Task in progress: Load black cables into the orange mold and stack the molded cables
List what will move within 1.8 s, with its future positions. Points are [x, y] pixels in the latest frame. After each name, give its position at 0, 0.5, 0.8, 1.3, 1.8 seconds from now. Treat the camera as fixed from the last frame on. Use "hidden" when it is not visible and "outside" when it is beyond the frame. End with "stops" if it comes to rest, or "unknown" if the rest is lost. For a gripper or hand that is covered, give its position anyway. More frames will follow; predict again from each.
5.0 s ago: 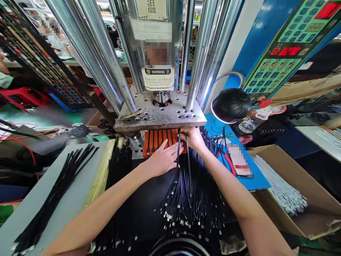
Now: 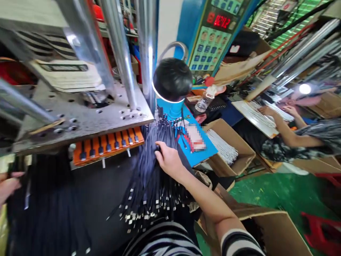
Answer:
pair of flat black cables: hidden hidden hidden [68, 205] [23, 221]

